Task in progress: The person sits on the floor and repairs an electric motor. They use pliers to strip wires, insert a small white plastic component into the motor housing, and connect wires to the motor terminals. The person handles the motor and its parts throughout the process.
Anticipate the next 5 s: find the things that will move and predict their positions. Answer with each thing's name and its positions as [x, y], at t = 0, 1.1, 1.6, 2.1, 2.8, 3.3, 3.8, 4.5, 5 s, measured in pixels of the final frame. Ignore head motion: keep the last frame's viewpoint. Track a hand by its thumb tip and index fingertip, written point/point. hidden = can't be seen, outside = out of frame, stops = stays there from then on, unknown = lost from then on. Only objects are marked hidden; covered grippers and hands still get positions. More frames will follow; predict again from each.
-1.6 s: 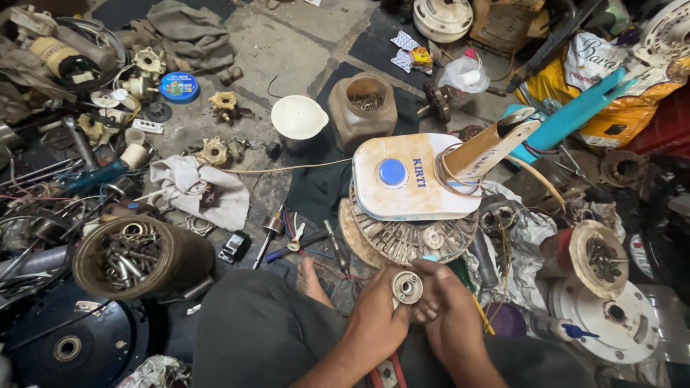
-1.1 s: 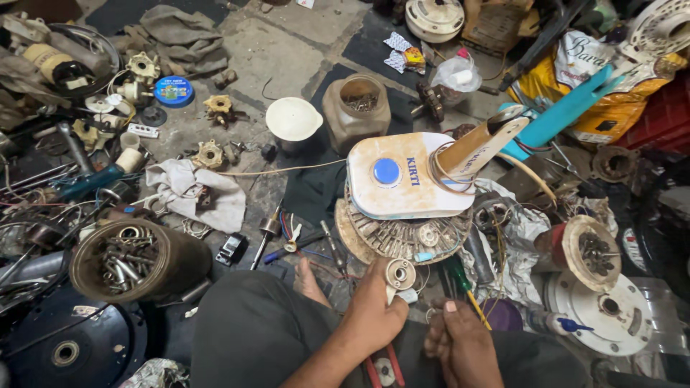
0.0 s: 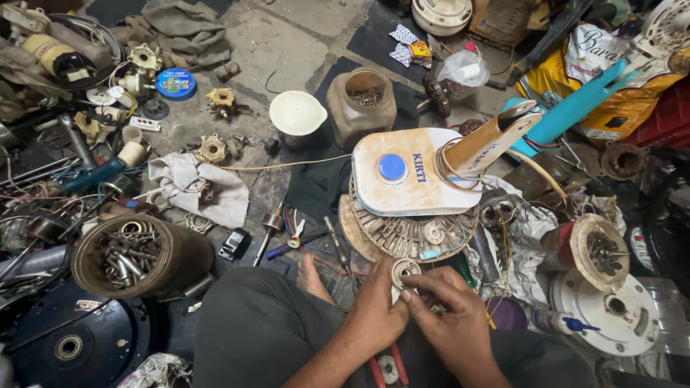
round white plastic gearbox cover: [433, 234] [433, 234] [433, 234] [437, 231] [452, 257] [415, 276] [431, 276] [418, 277] [412, 278]
right hand: [408, 297]/[406, 279] [408, 298]/[412, 281] [450, 262]/[457, 237] [430, 244]/[444, 218] [465, 263]/[448, 252] [405, 293]/[424, 257] [419, 285]/[441, 259] [412, 296]/[431, 260] [403, 293]/[424, 259]

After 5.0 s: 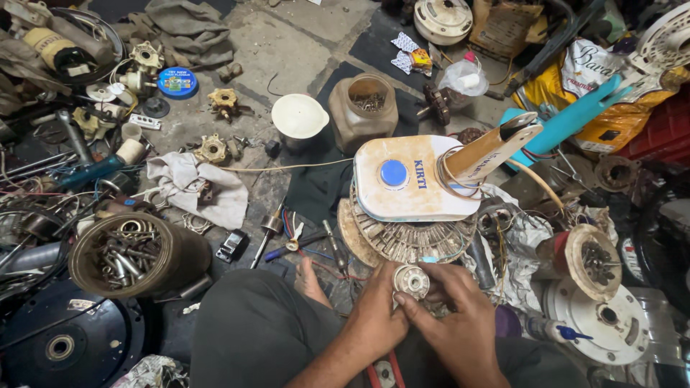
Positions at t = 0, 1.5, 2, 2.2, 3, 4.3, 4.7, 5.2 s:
white plastic gearbox housing: [401, 285] [403, 292] [408, 297] [404, 295] [375, 243] [372, 221] [378, 218] [405, 240]
round white plastic gearbox cover: [412, 282] [406, 288] [412, 294] [409, 292] [380, 239] [376, 215] [384, 214] [411, 237]
grey metal fan motor: [496, 220] [496, 220] [496, 220] [496, 220] [496, 220] [491, 206] [537, 212] [604, 286]
left hand: [403, 301]/[404, 268] [405, 285]/[414, 282] [416, 296]/[419, 293] [414, 293]/[415, 293] [371, 236]/[380, 242] [371, 211]/[382, 219] [380, 209]/[390, 221] [409, 231]/[414, 237]
right hand: [401, 297]/[423, 264] [403, 310]/[415, 272] [423, 295]/[408, 276] [422, 289]/[404, 276] [508, 270]/[483, 260] [471, 217]/[494, 202] [518, 215]/[545, 200] [643, 309]/[612, 277]

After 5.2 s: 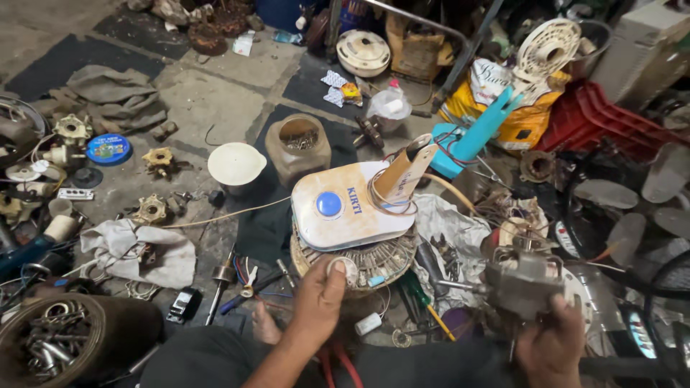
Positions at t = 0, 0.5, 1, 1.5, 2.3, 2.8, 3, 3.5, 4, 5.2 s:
white plastic gearbox housing: [342, 274] [353, 285] [353, 285] [348, 277] [350, 280] [351, 279] [349, 279] [343, 272] [339, 277] hidden
round white plastic gearbox cover: [344, 271] [354, 282] [353, 281] [349, 274] [350, 277] [350, 276] [348, 276] [341, 271] hidden hidden
grey metal fan motor: [524, 282] [495, 279] [454, 280] [456, 281] [446, 279] [434, 281] [423, 283] [374, 270] [367, 275] [341, 278]
left hand: [342, 265]/[351, 268] [359, 278]/[359, 279] [360, 279]/[360, 278] [346, 269]/[350, 274] [354, 276]/[357, 276] [353, 278]/[351, 269] [350, 279]/[348, 269] [341, 276]/[339, 262] [337, 279]/[333, 268] [339, 286]/[337, 270]
right hand: [560, 298]/[534, 271] [536, 301]/[502, 253] [485, 303]/[471, 260] [492, 298]/[468, 264] [477, 293]/[460, 261] [453, 297]/[460, 252] [432, 299]/[458, 251] [378, 288]/[425, 241] [370, 305]/[409, 238] [337, 316]/[374, 229]

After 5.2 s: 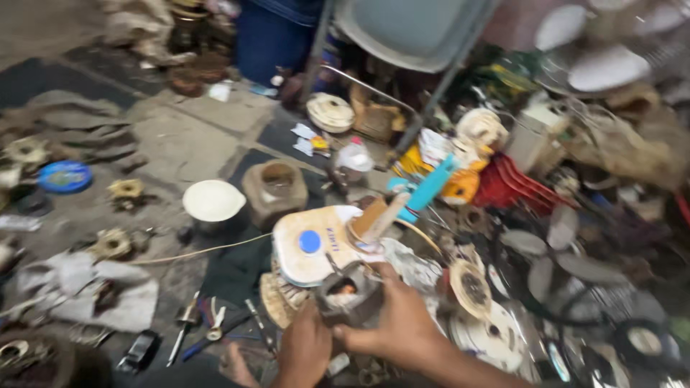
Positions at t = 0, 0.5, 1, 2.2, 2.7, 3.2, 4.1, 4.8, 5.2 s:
white plastic gearbox housing: hidden hidden hidden hidden [315, 295] [314, 294] hidden hidden [304, 280]
grey metal fan motor: [351, 296] [355, 277] [334, 254] [335, 252] [324, 240] [325, 233] [331, 235] [329, 253] [348, 261]
left hand: [320, 319]/[316, 304] [322, 305]/[324, 304] [318, 301]/[321, 303] [302, 286]/[308, 288] [309, 280]/[316, 298] [308, 279]/[318, 294] [296, 278]/[306, 292] [293, 272]/[302, 274] [320, 302]/[296, 268]
right hand: [341, 333]/[368, 259] [342, 300]/[380, 271] [315, 264]/[359, 236] [316, 262]/[358, 231] [312, 236]/[343, 209] [306, 232]/[337, 213] [312, 242]/[347, 206] [318, 259]/[348, 226] [357, 266]/[383, 242]

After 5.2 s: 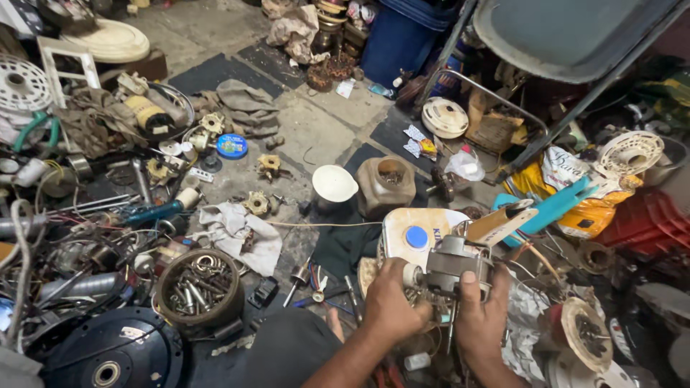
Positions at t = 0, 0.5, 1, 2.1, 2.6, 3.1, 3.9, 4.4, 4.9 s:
white plastic gearbox housing: [413, 276] [419, 280] [418, 279] [422, 278] [422, 279] [424, 285] [447, 337] [448, 350] [453, 366]
round white plastic gearbox cover: [409, 275] [415, 279] [413, 278] [418, 277] [419, 278] [421, 284] [445, 331] [451, 344] [458, 360]
grey metal fan motor: [458, 268] [465, 274] [461, 269] [468, 268] [470, 276] [480, 291] [509, 343] [508, 351] [511, 361]
left hand: [425, 300]/[406, 263] [422, 294]/[411, 266] [421, 306]/[416, 264] [425, 296]/[416, 267] [428, 300]/[419, 269] [428, 308]/[421, 271] [454, 321]/[469, 327] [453, 320]/[467, 337] [458, 336]/[469, 355]
right hand: [469, 275]/[499, 259] [471, 291]/[487, 258] [465, 277]/[490, 246] [473, 275]/[489, 254] [478, 292]/[495, 264] [487, 308]/[504, 272] [538, 359]/[503, 332] [537, 365]/[516, 336] [541, 371]/[514, 345]

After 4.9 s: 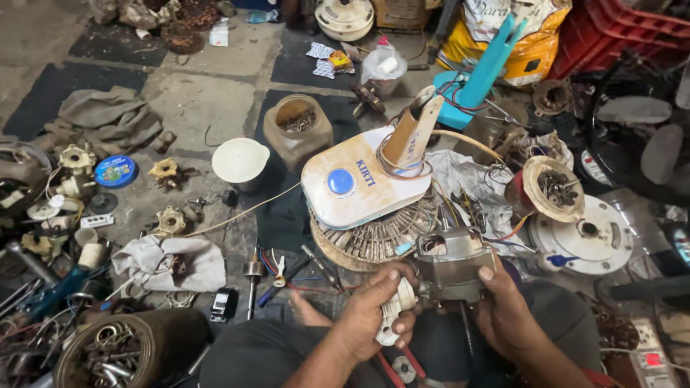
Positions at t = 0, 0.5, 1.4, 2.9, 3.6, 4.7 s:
white plastic gearbox housing: [397, 303] [398, 308] [410, 300] [380, 251] [388, 256] hidden
grey metal fan motor: [455, 266] [455, 276] [455, 276] hidden hidden [365, 247]
left hand: [392, 270]/[410, 283] [393, 274]/[410, 287] [428, 318]/[424, 300] [384, 276]/[373, 237] [399, 271]/[395, 241] [411, 282]/[398, 266]
right hand: [483, 267]/[456, 246] [478, 268]/[447, 261] [480, 276]/[451, 277] [390, 250]/[385, 241] [400, 245]/[396, 245] [420, 274]/[421, 257]

